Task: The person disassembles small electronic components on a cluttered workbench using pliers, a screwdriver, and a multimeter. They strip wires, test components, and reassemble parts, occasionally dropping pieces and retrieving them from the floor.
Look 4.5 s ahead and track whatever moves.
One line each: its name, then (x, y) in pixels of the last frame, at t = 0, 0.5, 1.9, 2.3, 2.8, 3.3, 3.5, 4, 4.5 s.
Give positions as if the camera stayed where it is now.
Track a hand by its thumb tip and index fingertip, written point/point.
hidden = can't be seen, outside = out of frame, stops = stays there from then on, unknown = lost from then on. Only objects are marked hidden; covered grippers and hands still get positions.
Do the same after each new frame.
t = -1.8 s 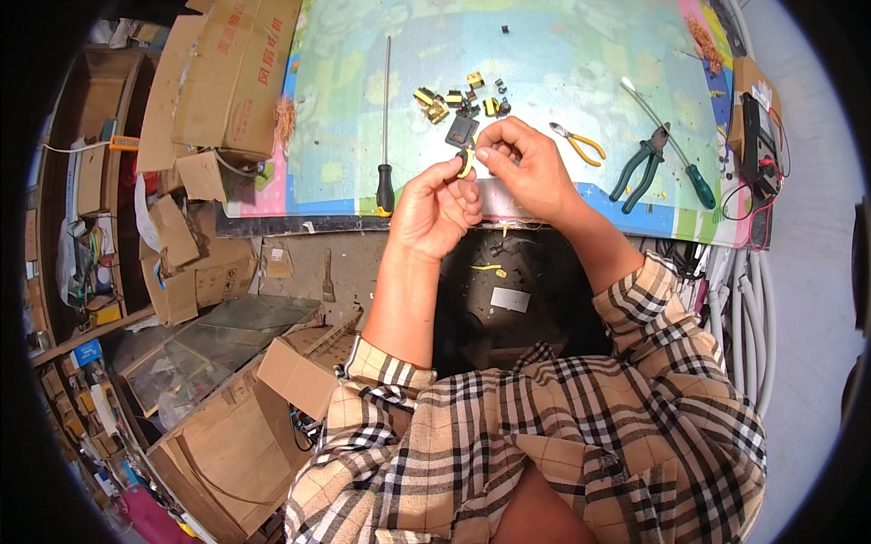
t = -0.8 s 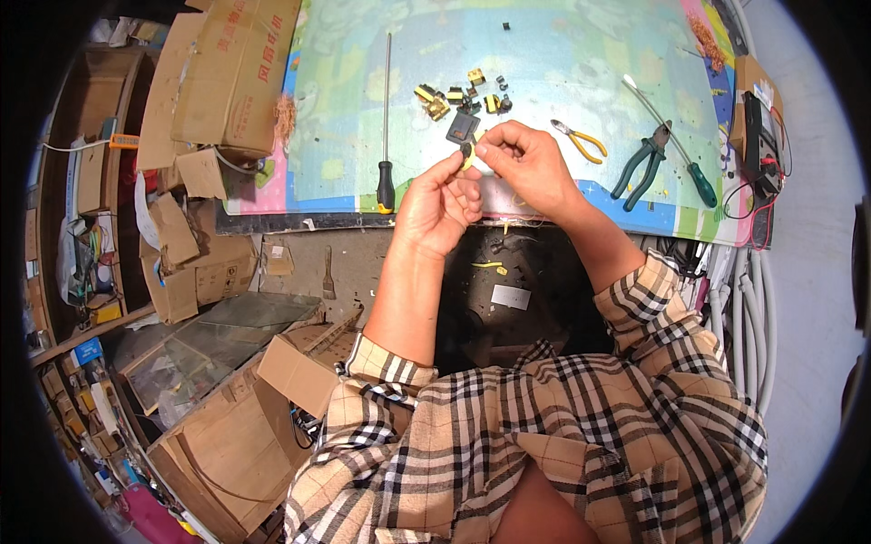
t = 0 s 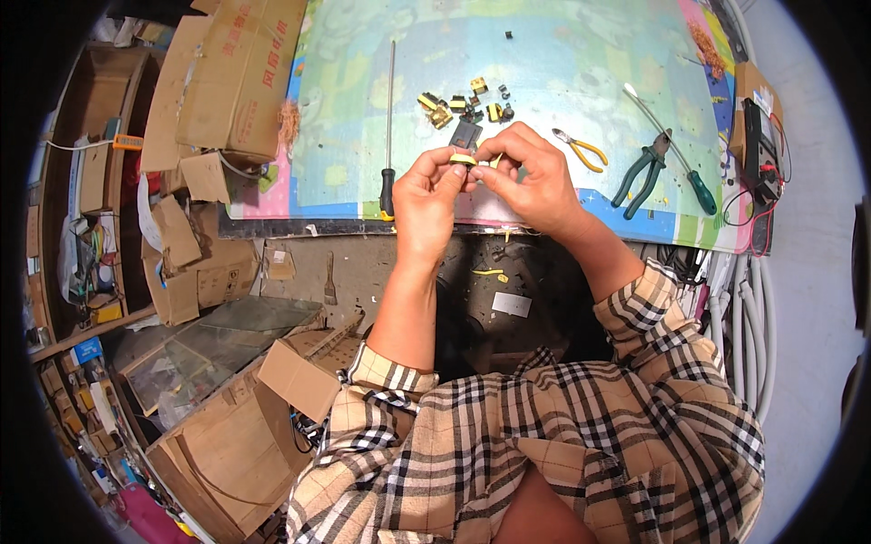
small yellow-taped transformer coil: (463, 159) (469, 160) (472, 167) (480, 166) (473, 171) stops
left hand: (461, 166)/(465, 153) (460, 168)/(459, 150) (465, 176)/(466, 160) (470, 179)/(477, 165) (475, 176)/(471, 163) (472, 177)/(473, 163) (471, 180)/(473, 163) (478, 181)/(480, 164) (475, 183)/(475, 174)
right hand: (483, 170)/(485, 158) (488, 164)/(490, 155) (485, 169)/(485, 166) (492, 172)/(493, 169) (494, 173)/(497, 171) (492, 169)/(492, 167) (493, 170)/(493, 168) (497, 179)/(496, 176) (498, 167)/(496, 165)

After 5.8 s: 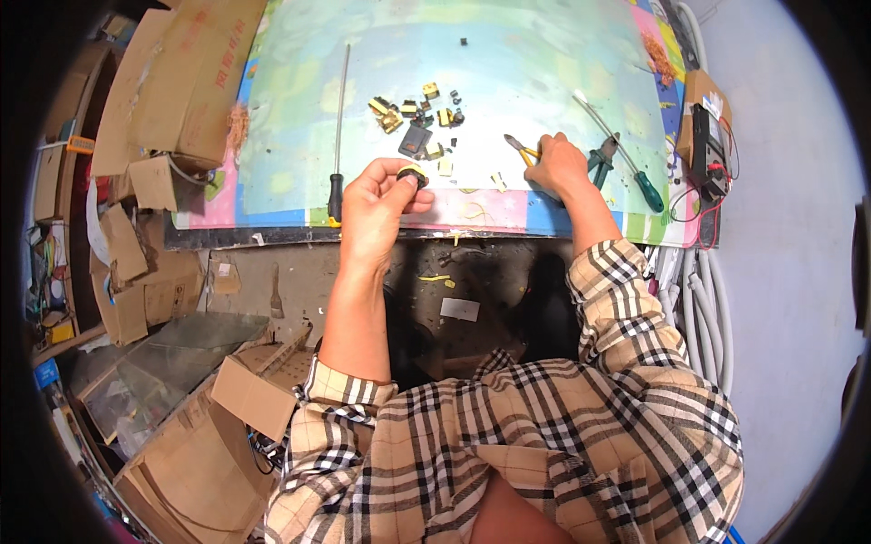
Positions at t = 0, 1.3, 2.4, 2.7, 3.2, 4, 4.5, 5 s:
small yellow-taped transformer coil: (412, 175) (404, 170) (418, 170) (414, 171) (410, 174) (416, 178) (417, 180) (379, 194)
yellow-handled cutting pliers: (528, 154) (458, 174) (464, 175) (463, 180) (461, 187) (465, 189) (469, 192) (555, 143)
left hand: (412, 175)/(415, 167) (408, 173)/(411, 161) (419, 173)/(423, 160) (416, 175)/(420, 162) (406, 177)/(409, 167) (420, 180)/(421, 167) (424, 183)/(423, 174) (382, 192)/(385, 187)
right hand: (535, 170)/(548, 149) (471, 177)/(470, 170) (480, 178)/(479, 172) (471, 182)/(478, 179) (456, 193)/(469, 189) (461, 196)/(472, 187) (463, 200)/(480, 196) (535, 141)/(534, 184)

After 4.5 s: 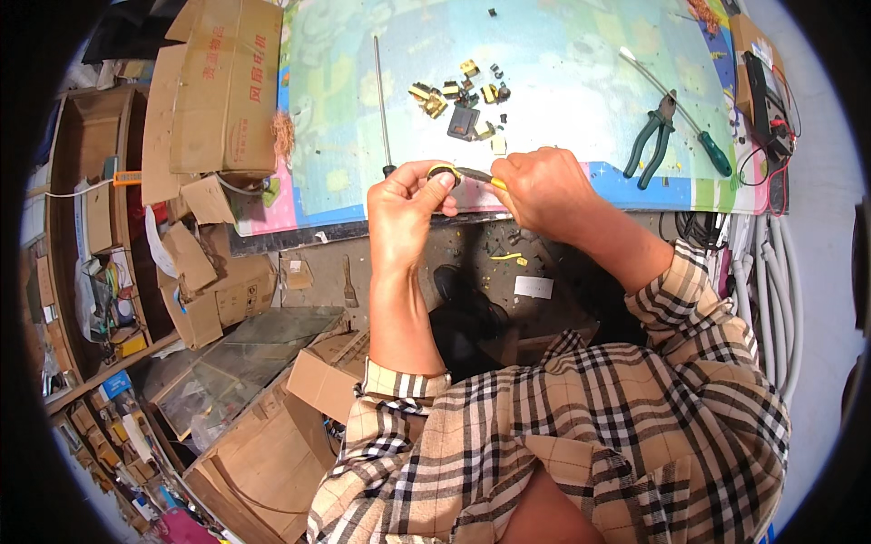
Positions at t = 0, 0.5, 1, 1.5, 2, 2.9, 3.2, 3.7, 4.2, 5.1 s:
small yellow-taped transformer coil: (444, 174) (411, 192) (423, 180) (427, 167) (432, 158) (437, 156) (442, 164) (439, 165) (445, 163) (449, 166)
yellow-handled cutting pliers: (495, 181) (566, 119) (482, 193) (482, 193) (487, 182) (489, 183) (490, 174) (494, 176) (497, 169) (495, 178)
left hand: (450, 177)/(449, 167) (412, 189)/(416, 184) (419, 186)/(420, 166) (422, 170)/(412, 144) (432, 162)/(418, 137) (438, 163)/(428, 138) (442, 173)/(439, 147) (440, 173)/(437, 154) (441, 176)/(444, 153) (445, 176)/(447, 156)
right hand: (493, 188)/(511, 182) (542, 121)/(554, 167) (472, 204)/(486, 195) (472, 203)/(488, 196) (483, 190)/(500, 182) (482, 194)/(500, 191) (491, 184)/(507, 179) (495, 181)/(506, 177) (513, 173)/(516, 167) (501, 183)/(512, 181)

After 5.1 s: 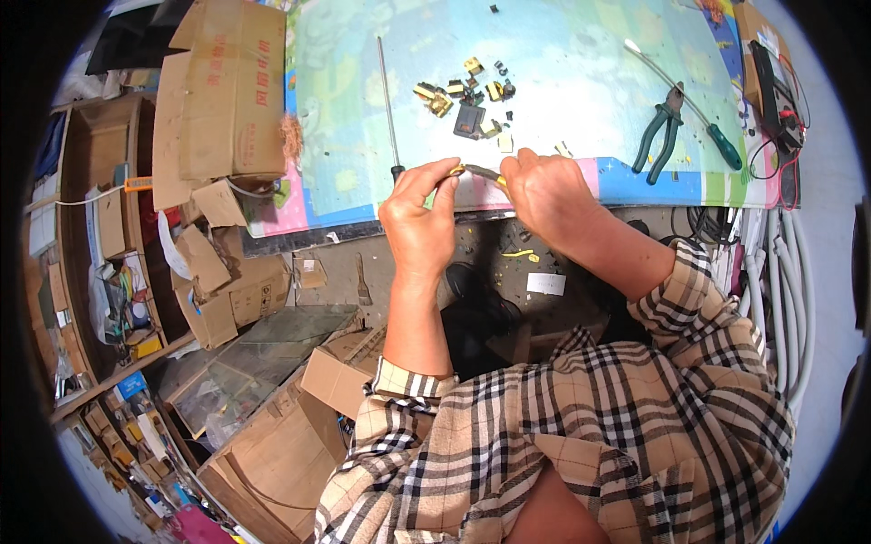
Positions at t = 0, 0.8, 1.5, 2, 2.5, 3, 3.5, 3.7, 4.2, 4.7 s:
small yellow-taped transformer coil: (455, 170) (455, 172) (445, 180) (442, 180) (451, 178) (447, 179) (449, 181) (457, 180) (461, 178) (474, 182)
yellow-handled cutting pliers: (501, 180) (504, 171) (495, 186) (497, 179) (501, 176) (494, 182) (500, 169) (543, 123) (566, 120) (566, 120)
left hand: (450, 179)/(452, 160) (453, 179)/(454, 155) (444, 184)/(433, 149) (439, 181)/(429, 158) (450, 179)/(439, 162) (442, 177)/(433, 160) (444, 178)/(437, 162) (448, 177)/(447, 160) (458, 174)/(453, 160) (471, 175)/(468, 161)
right hand: (507, 185)/(518, 182) (519, 173)/(520, 165) (489, 194)/(507, 190) (497, 185)/(505, 177) (510, 181)/(515, 171) (488, 193)/(508, 187) (485, 177)/(500, 201) (542, 129)/(555, 126) (486, 174)/(483, 168) (490, 178)/(499, 172)

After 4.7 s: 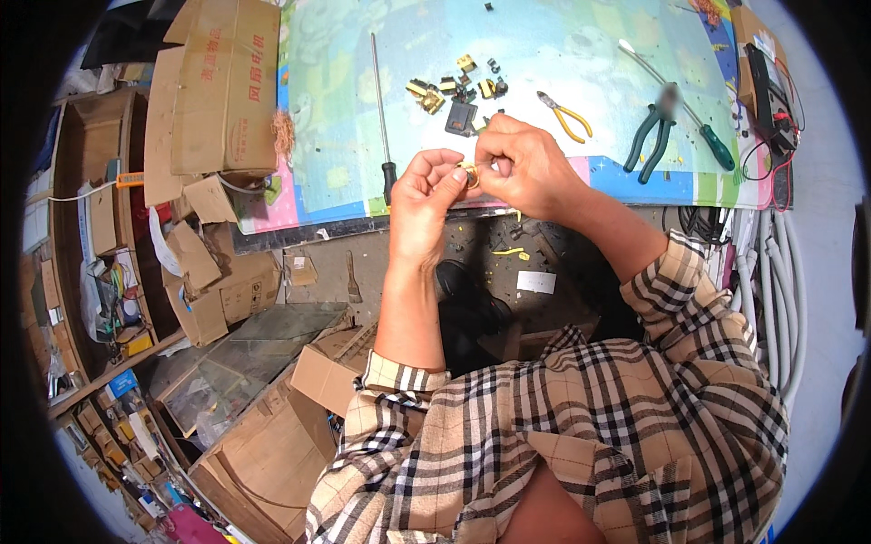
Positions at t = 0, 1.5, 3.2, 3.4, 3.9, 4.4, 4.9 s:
small yellow-taped transformer coil: (467, 177) (464, 180) (475, 191) (471, 183) (465, 183) (440, 174) (476, 201)
strip of yellow tape: hidden hidden hidden hidden hidden (462, 193) (485, 173)
left hand: (464, 170)/(461, 156) (453, 169)/(453, 157) (481, 193)/(476, 173) (480, 187)/(468, 155) (469, 185)/(456, 147) (426, 171)/(422, 152) (464, 189)/(473, 176)
right hand: (483, 173)/(492, 167) (481, 174)/(492, 160) (542, 88)/(547, 104) (509, 134)/(515, 137) (480, 173)/(477, 168) (485, 201)/(485, 199) (494, 136)/(486, 143)

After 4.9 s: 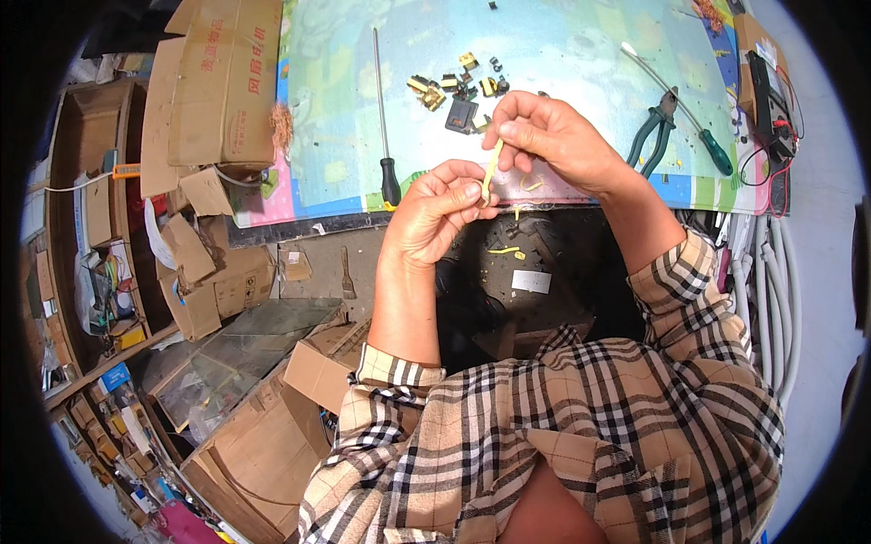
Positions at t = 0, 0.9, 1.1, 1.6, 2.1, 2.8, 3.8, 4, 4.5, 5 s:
small yellow-taped transformer coil: (480, 194) (417, 166) (430, 166) (455, 165) (416, 169) (456, 168) (474, 161) (486, 149) (505, 134) (523, 113)
strip of yellow tape: (491, 166) (514, 152) (499, 159) hidden hidden hidden hidden hidden hidden hidden
thin copper wire: hidden hidden hidden hidden (444, 201) (439, 178) (445, 182) (432, 170) (427, 161) (409, 156)
left hand: (469, 181)/(478, 169) (405, 161)/(410, 157) (417, 159)/(424, 152) (445, 164)/(441, 157) (406, 170)/(405, 169) (458, 177)/(445, 153) (415, 185)/(419, 189) (391, 183)/(396, 187) (364, 181)/(369, 182) (344, 188)/(347, 190)
right hand: (501, 129)/(493, 135) (504, 140)/(501, 150) (494, 152)/(491, 152) (481, 160)/(486, 154) (481, 191)/(484, 188) (467, 171)/(461, 156) (481, 176)/(489, 165) (486, 168)/(493, 155) (505, 149)/(517, 141) (523, 118)/(525, 106)

